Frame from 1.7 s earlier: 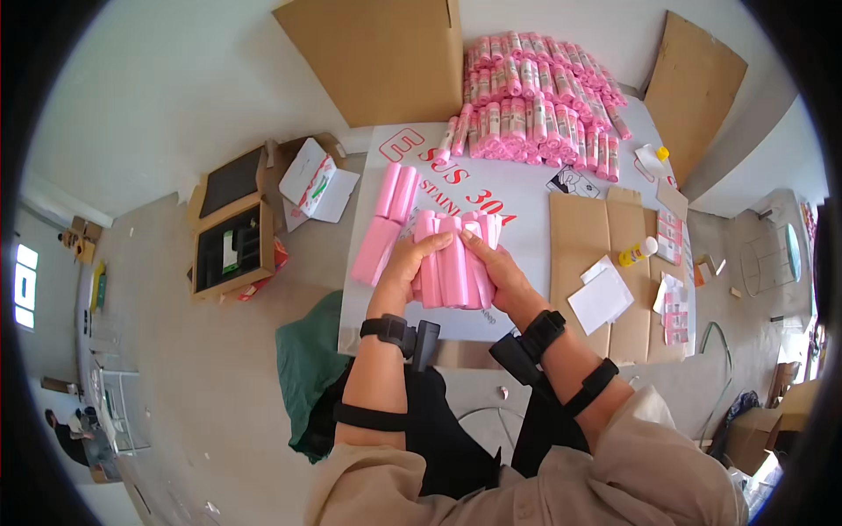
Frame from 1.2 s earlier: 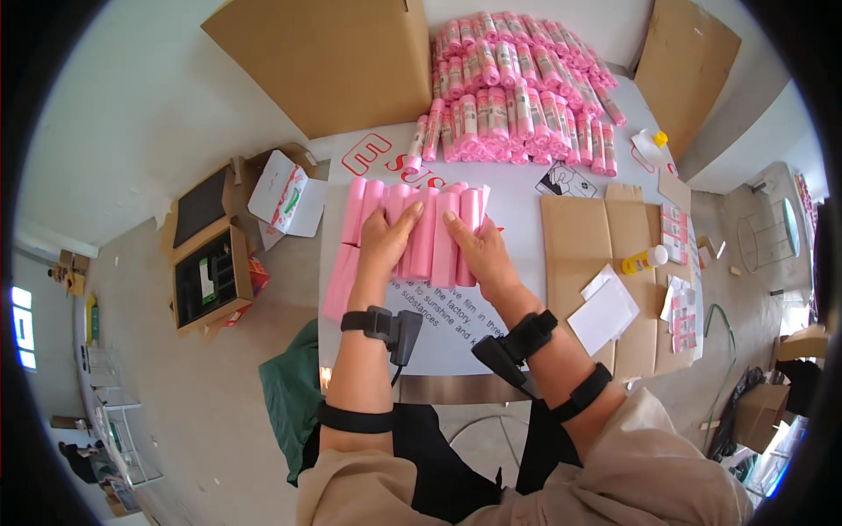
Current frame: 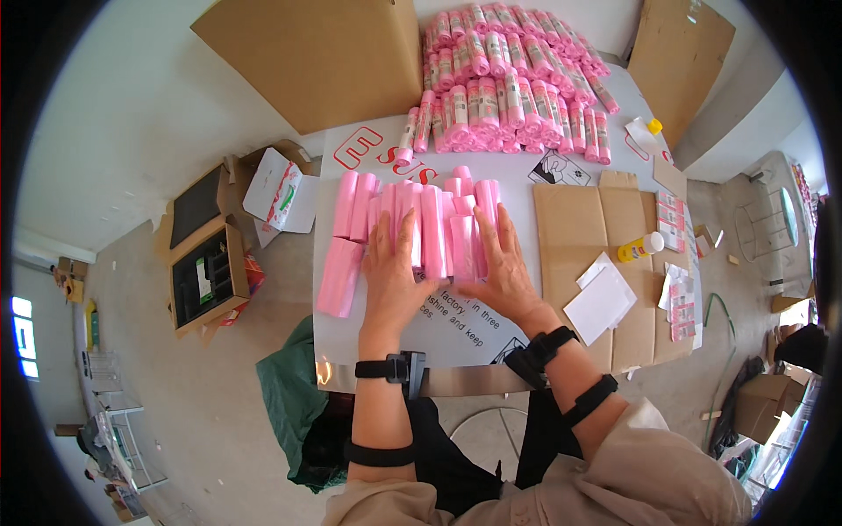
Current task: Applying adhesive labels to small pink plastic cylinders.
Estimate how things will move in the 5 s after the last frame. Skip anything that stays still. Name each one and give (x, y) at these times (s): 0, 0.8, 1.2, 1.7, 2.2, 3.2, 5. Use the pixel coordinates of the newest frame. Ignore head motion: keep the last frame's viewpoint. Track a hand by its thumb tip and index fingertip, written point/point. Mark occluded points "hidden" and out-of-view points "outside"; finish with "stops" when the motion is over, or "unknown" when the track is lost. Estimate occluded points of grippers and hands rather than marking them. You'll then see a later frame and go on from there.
green woven sack: (292, 392) (292, 392) (314, 385) hidden hidden hidden hidden
left hand: (441, 283)/(407, 211) (358, 397)/(342, 388) (355, 426)/(350, 419) unknown
right hand: (455, 298)/(475, 211) (444, 319)/(422, 267) (365, 429)/(367, 423) unknown

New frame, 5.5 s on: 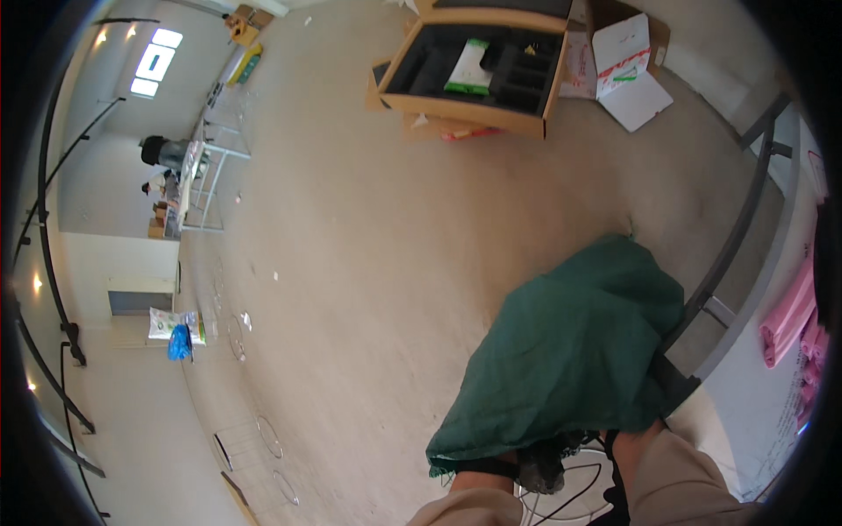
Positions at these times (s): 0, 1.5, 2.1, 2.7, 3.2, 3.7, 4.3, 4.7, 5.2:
bunch of pink plastic rolls: hidden (743, 499) (780, 398) (778, 399) (778, 413) stops

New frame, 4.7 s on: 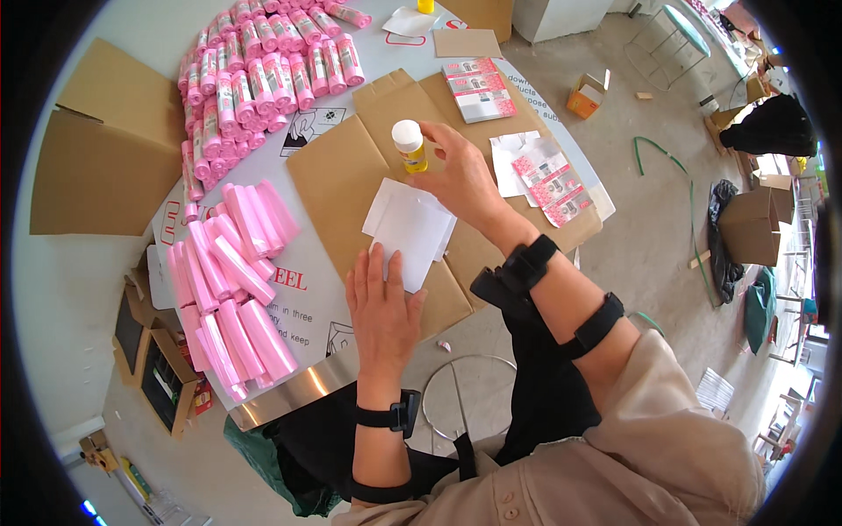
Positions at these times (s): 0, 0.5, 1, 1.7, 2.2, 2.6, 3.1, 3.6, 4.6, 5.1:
yellow and white glue stick: (410, 146) (448, 150) (448, 205) (463, 207) (438, 209) (432, 219) (419, 243) (412, 258) (432, 236) (419, 277)
left hand: (415, 290)/(395, 255) (418, 290)/(398, 256) (419, 288)/(398, 255) (414, 284)/(402, 252) (417, 284)/(402, 253) (419, 287)/(401, 256) (416, 289)/(402, 257) (417, 294)/(402, 261) (418, 301)/(411, 266) (416, 303)/(411, 268)
right hand: (413, 173)/(423, 125) (442, 162)/(442, 166) (466, 204)/(439, 199) (437, 218)/(450, 191) (430, 217)/(434, 188) (425, 235)/(423, 204) (419, 245)/(413, 217) (412, 261)/(406, 235) (430, 244)/(428, 212) (428, 275)/(422, 245)

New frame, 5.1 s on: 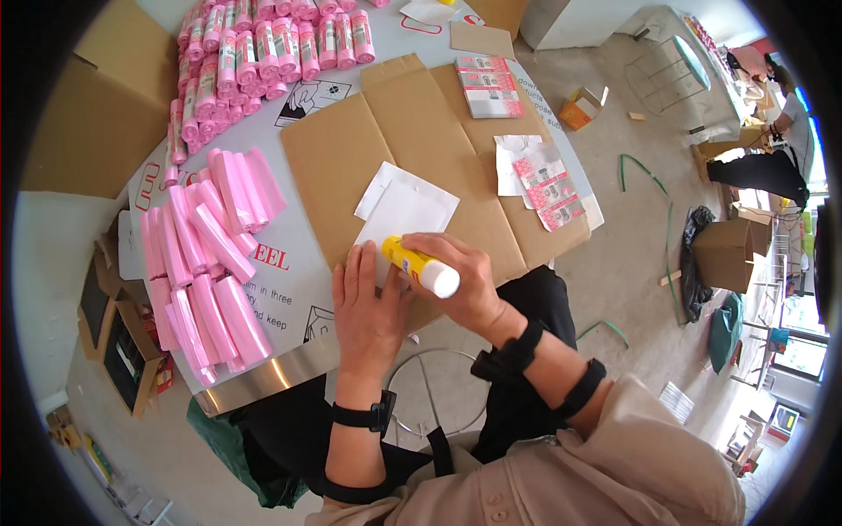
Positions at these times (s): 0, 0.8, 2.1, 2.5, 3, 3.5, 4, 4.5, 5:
yellow and white glue stick: (420, 264) (451, 217) (432, 222) (496, 203) (436, 206) (505, 191) (429, 228) (411, 229) (466, 192)
right hand: (422, 263)/(420, 232) (432, 227)/(436, 198) (418, 230)/(421, 200) (471, 211)/(482, 185) (421, 221)/(427, 190) (465, 208)/(476, 178) (425, 226)/(426, 197) (408, 233)/(407, 202) (444, 200)/(455, 173)

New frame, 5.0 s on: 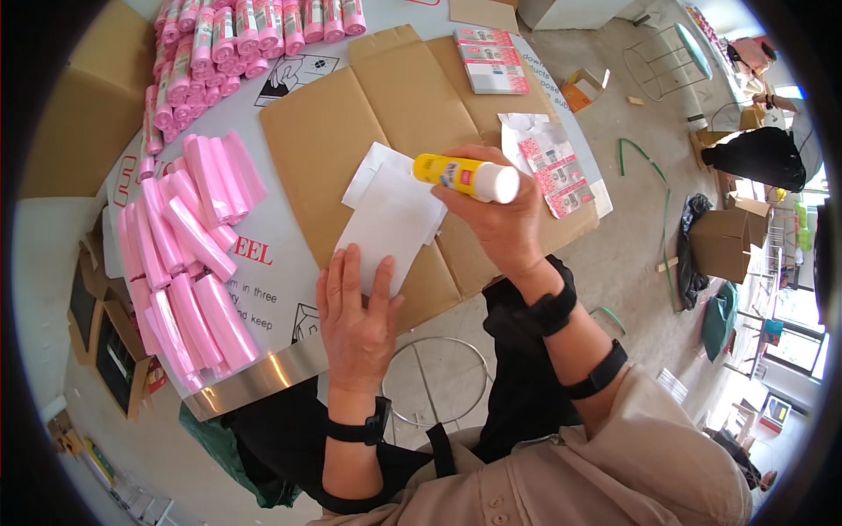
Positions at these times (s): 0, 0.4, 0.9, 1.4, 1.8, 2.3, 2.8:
yellow and white glue stick: (464, 176) (430, 178) (494, 181) (433, 179) (427, 186) (451, 163) (422, 185)
right hand: (440, 185)/(452, 154) (405, 205)/(407, 170) (463, 190)/(478, 158) (412, 196)/(416, 165) (410, 201)/(414, 170) (423, 182)/(431, 153) (412, 196)/(411, 161)

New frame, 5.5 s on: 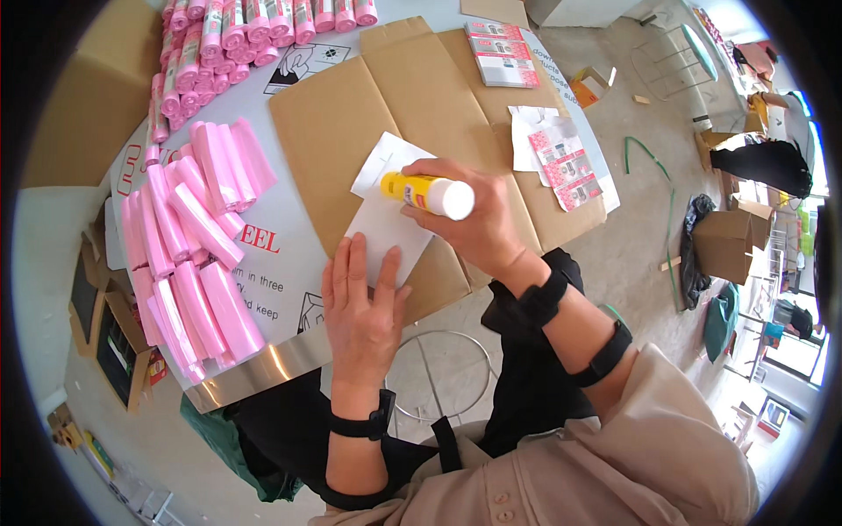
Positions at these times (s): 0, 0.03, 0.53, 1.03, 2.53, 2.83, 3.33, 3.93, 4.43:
yellow and white glue stick: (426, 192) (442, 184) (435, 237) (428, 216) (450, 230) (480, 214) (470, 272) (450, 266) (464, 257)
right hand: (419, 200)/(416, 164) (419, 205)/(413, 169) (427, 243)/(420, 211) (417, 225)/(410, 193) (441, 235)/(436, 201) (447, 238)/(462, 203) (451, 287)/(450, 255) (431, 282)/(429, 255) (444, 275)/(445, 233)

